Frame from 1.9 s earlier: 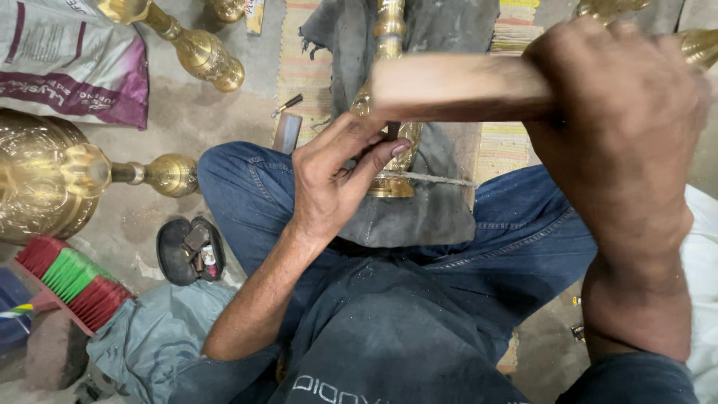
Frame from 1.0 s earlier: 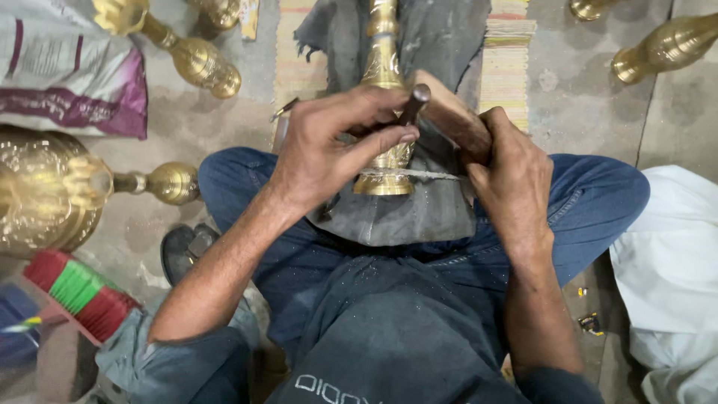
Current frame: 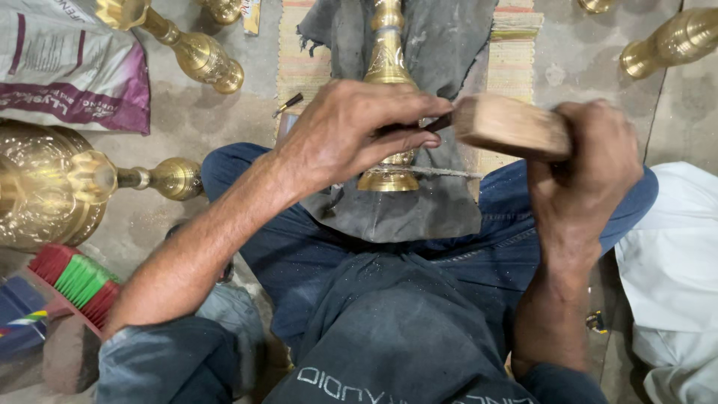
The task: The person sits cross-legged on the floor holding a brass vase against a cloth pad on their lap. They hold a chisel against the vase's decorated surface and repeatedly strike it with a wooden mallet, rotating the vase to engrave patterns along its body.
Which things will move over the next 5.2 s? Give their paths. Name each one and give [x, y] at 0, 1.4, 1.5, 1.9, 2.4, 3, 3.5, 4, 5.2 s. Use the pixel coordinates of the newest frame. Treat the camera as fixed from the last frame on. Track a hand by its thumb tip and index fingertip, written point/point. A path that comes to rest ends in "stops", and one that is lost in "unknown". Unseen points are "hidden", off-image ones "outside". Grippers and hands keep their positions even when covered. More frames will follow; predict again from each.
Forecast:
wooden block mallet: [514, 127] [519, 133] [576, 134] [553, 149] [581, 139] [559, 156] [389, 48] [414, 39] [485, 62]
dark metal chisel: [435, 125] [446, 131] [453, 133] [448, 143] [448, 138] [445, 139] [296, 104] [337, 110] [388, 111]
left hand: [429, 148]/[445, 109] [428, 153]/[447, 119] [427, 155]/[448, 122] [425, 160]/[450, 129] [425, 159]/[447, 127] [420, 157]/[443, 127] [316, 109]/[303, 85] [362, 126]/[343, 95] [395, 138]/[388, 96]
right hand: [534, 124]/[563, 126] [533, 136]/[555, 135] [541, 126]/[560, 133] [538, 136]/[575, 136] [535, 135]/[560, 133] [528, 137]/[550, 141] [378, 124]/[423, 20] [410, 115]/[420, 24] [534, 76]/[550, 50]

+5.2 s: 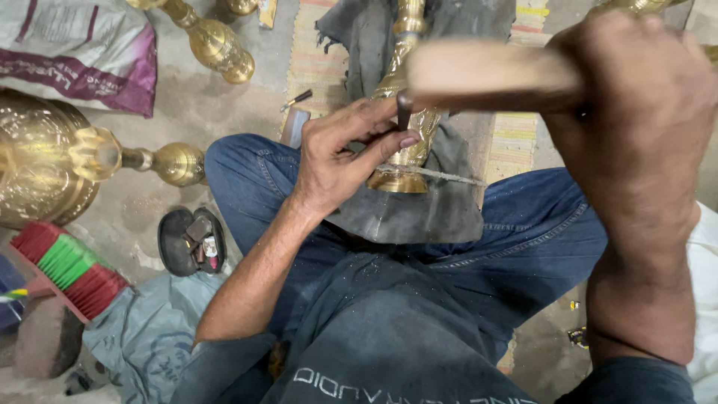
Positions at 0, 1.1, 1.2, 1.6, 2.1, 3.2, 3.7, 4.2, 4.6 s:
wooden block mallet: [505, 76] [455, 47] [434, 56] [432, 48] [545, 79] [579, 105] [597, 82] [536, 94] [527, 92]
dark metal chisel: [404, 114] [351, 99] [328, 90] [416, 100] [457, 100] stops
left hand: [408, 142]/[406, 100] [371, 116]/[367, 89] [351, 103]/[343, 71] [417, 130]/[413, 88] [443, 133]/[452, 91] [441, 134]/[449, 99] [444, 135]/[458, 96] [445, 131]/[457, 92] [442, 132]/[451, 95]
right hand: [550, 94]/[570, 71] [440, 107]/[477, 41] [419, 115]/[441, 52] [421, 109]/[439, 61] [537, 113]/[570, 89] [550, 123]/[565, 110] [562, 121]/[601, 102] [551, 115]/[578, 105] [545, 126]/[575, 106]

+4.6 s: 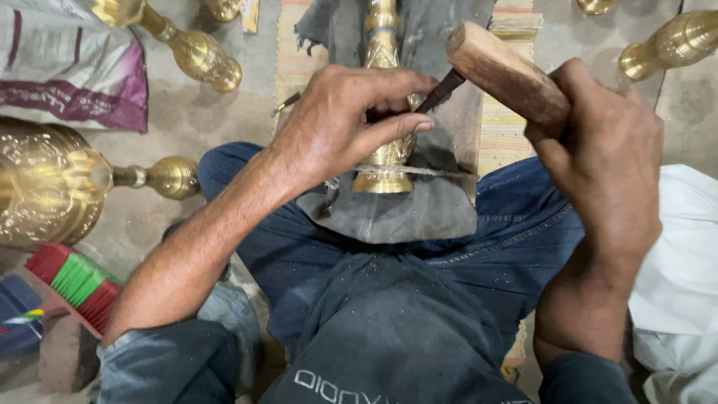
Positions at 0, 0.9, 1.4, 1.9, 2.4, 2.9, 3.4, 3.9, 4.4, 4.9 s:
wooden block mallet: [510, 79] [521, 76] [555, 67] [584, 63] [551, 76] [560, 67] [504, 73] [509, 67] [551, 60] [576, 57]
left hand: [424, 127]/[431, 89] [427, 127]/[434, 86] [420, 130]/[426, 90] [423, 129]/[429, 88] [420, 129]/[424, 89] [422, 123]/[428, 84] [417, 126]/[421, 87] [419, 124]/[423, 84] [416, 122]/[419, 78] [415, 125]/[419, 85]
right hand: [532, 112]/[561, 89] [539, 109]/[567, 84] [536, 110]/[562, 87] [537, 99]/[573, 93] [529, 105]/[554, 90] [538, 100]/[563, 87] [533, 108]/[562, 81] [539, 99]/[568, 84] [537, 94]/[567, 85] [529, 101]/[568, 74]

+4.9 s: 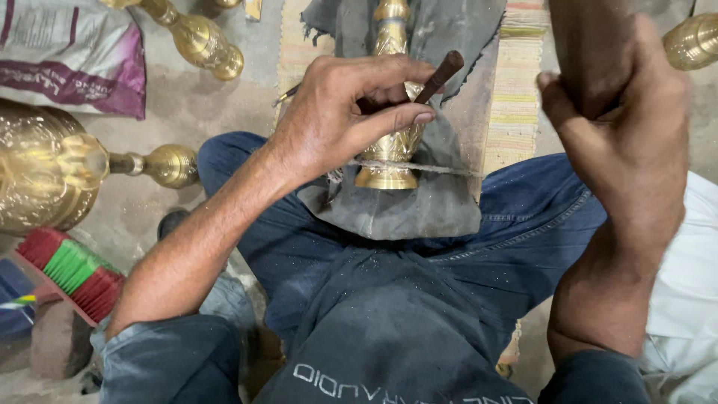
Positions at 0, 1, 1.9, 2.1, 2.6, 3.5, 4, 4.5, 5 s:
wooden block mallet: [591, 54] [517, 60] [495, 41] [430, 31] [411, 33] [552, 9] [557, 24] [492, 31] [490, 23]
dark metal chisel: [435, 82] [432, 84] [426, 79] [340, 42] [400, 66] [426, 72] [426, 69] [420, 71] [416, 69]
left hand: [423, 119]/[428, 78] [422, 117]/[424, 78] [415, 110]/[413, 72] [366, 72]/[356, 31] [408, 103]/[399, 60] [422, 109]/[421, 72] [423, 105]/[419, 67] [420, 105]/[410, 70] [419, 102]/[409, 67]
right hand: [540, 98]/[582, 71] [545, 102]/[580, 68] [515, 88]/[549, 49] [411, 102]/[451, 15] [414, 100]/[422, 44] [549, 56]/[585, 43] [536, 67]/[568, 36] [561, 61]/[575, 26] [548, 49]/[571, 23]

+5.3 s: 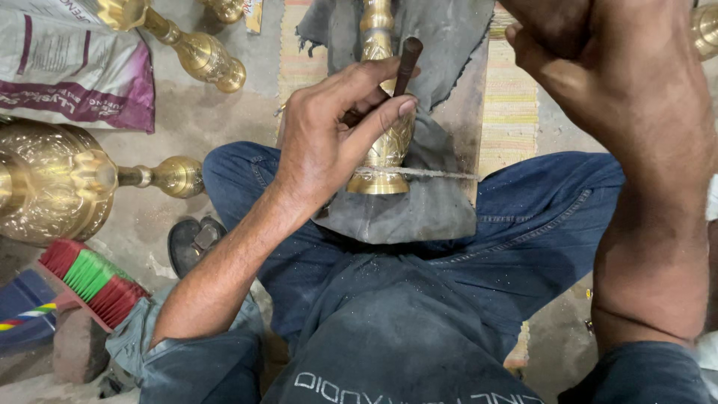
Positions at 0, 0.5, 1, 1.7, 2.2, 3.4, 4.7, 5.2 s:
wooden block mallet: [550, 22] [465, 24] [469, 14] [523, 11] [437, 25] [390, 21] [460, 3] [394, 17]
dark metal chisel: [405, 72] [398, 78] [393, 75] [382, 75] [374, 86] [361, 93] [358, 94] [355, 96]
left hand: [409, 108]/[399, 72] [407, 106]/[393, 71] [402, 107]/[389, 74] [394, 106]/[378, 72] [389, 110]/[369, 79] [384, 116]/[360, 89] [384, 118]/[360, 92] [380, 120]/[355, 92]
right hand: [540, 56]/[558, 22] [527, 49]/[547, 21] [522, 39]/[536, 22] [521, 34]/[546, 25] [510, 30]/[534, 16] [486, 19]/[514, 9] [499, 29]/[521, 15] [491, 31]/[510, 19]

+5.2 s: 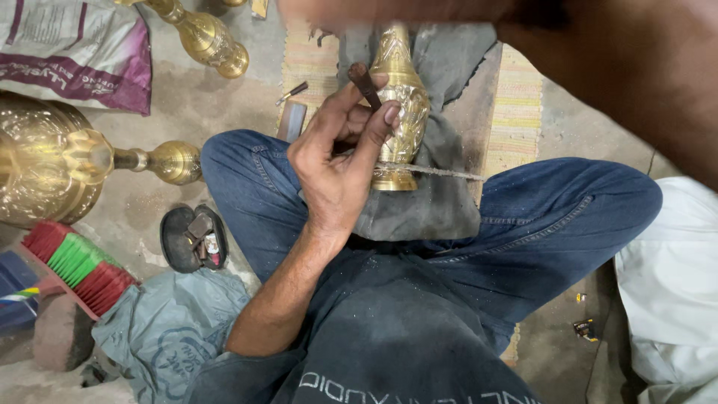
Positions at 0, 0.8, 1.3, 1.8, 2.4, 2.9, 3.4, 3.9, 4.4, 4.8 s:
wooden block mallet: [409, 11] [404, 14] [396, 18] [413, 47] [380, 26] [401, 49] [410, 50] [404, 52] [423, 46] [478, 51]
dark metal chisel: [366, 89] [366, 91] [363, 90] [372, 106] [364, 98] [367, 107] [367, 106] [369, 108] [368, 103] [410, 96]
left hand: [389, 115]/[366, 85] [391, 114]/[369, 83] [389, 115]/[369, 86] [389, 118]/[365, 91] [388, 119]/[365, 97] [387, 118]/[364, 102] [384, 117]/[363, 91] [386, 116]/[367, 95] [391, 117]/[371, 96] [415, 129]/[407, 100]
right hand: [506, 32]/[526, 21] [501, 28]/[515, 16] [504, 35]/[516, 17] [517, 14]/[532, 7] [501, 33]/[517, 17] [501, 38]/[516, 18] [501, 41]/[516, 16] [502, 43]/[518, 14] [520, 60]/[538, 26] [532, 83]/[550, 50]

